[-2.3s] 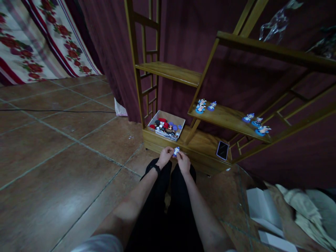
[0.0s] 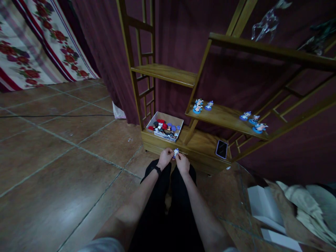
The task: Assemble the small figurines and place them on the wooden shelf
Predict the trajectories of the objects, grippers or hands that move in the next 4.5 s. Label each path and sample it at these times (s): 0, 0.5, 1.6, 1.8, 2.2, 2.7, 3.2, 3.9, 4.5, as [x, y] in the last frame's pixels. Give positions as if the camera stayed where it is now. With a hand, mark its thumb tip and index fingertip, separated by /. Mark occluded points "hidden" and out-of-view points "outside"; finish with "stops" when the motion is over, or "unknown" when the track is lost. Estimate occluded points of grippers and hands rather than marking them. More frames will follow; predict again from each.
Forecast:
white figurine on a purple base: [176, 153] [176, 153] [177, 151] [177, 152] [177, 151] [178, 152] [177, 152] [180, 149] [183, 150]
left hand: [175, 153]/[174, 154] [174, 153]/[175, 154] [177, 157]/[175, 153] [177, 157]/[176, 153] [177, 157]/[176, 153] [178, 158]/[177, 154] [178, 157]/[177, 154] [178, 159]/[181, 152] [175, 162]/[182, 151]

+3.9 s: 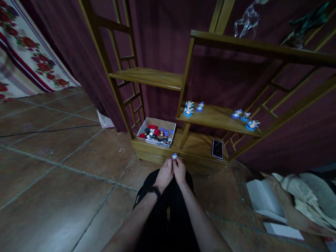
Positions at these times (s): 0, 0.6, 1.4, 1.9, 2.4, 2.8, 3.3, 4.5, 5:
white figurine on a purple base: [174, 156] [178, 157] [179, 158] [170, 159] [182, 152] [209, 108] [200, 112] stops
left hand: [173, 167]/[176, 160] [171, 172]/[177, 159] [172, 171]/[177, 160] [172, 165]/[172, 159] [176, 166]/[171, 154] [175, 165]/[173, 154] [172, 165]/[171, 154] [168, 167]/[169, 156] [160, 159]/[162, 154]
right hand: [174, 160]/[172, 158] [176, 161]/[175, 159] [180, 162]/[176, 161] [173, 161]/[170, 160] [183, 153]/[184, 149] [210, 108]/[211, 103] [202, 114]/[200, 110] [200, 118]/[201, 110] [207, 113]/[205, 108]

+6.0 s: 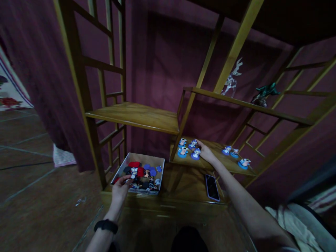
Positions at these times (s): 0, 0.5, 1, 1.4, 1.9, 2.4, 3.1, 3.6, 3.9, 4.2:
round purple figurine base: hidden hidden [151, 172] [152, 173] [145, 166] [127, 164] [123, 162] [140, 166] [148, 169] [149, 169]
left hand: [133, 178]/[131, 176] [125, 171]/[123, 169] [120, 166]/[119, 163] [123, 168]/[123, 164] [139, 172]/[138, 165] [126, 166]/[125, 163] [121, 165]/[120, 162] [139, 167]/[139, 165] [148, 169]/[147, 167] [149, 168]/[149, 166]
right hand: [194, 149]/[194, 139] [175, 193]/[171, 190] [155, 173]/[152, 169] [154, 176]/[153, 171] [148, 165]/[150, 164] [147, 167]/[146, 166] [137, 174]/[132, 174] [153, 170]/[155, 167] stops

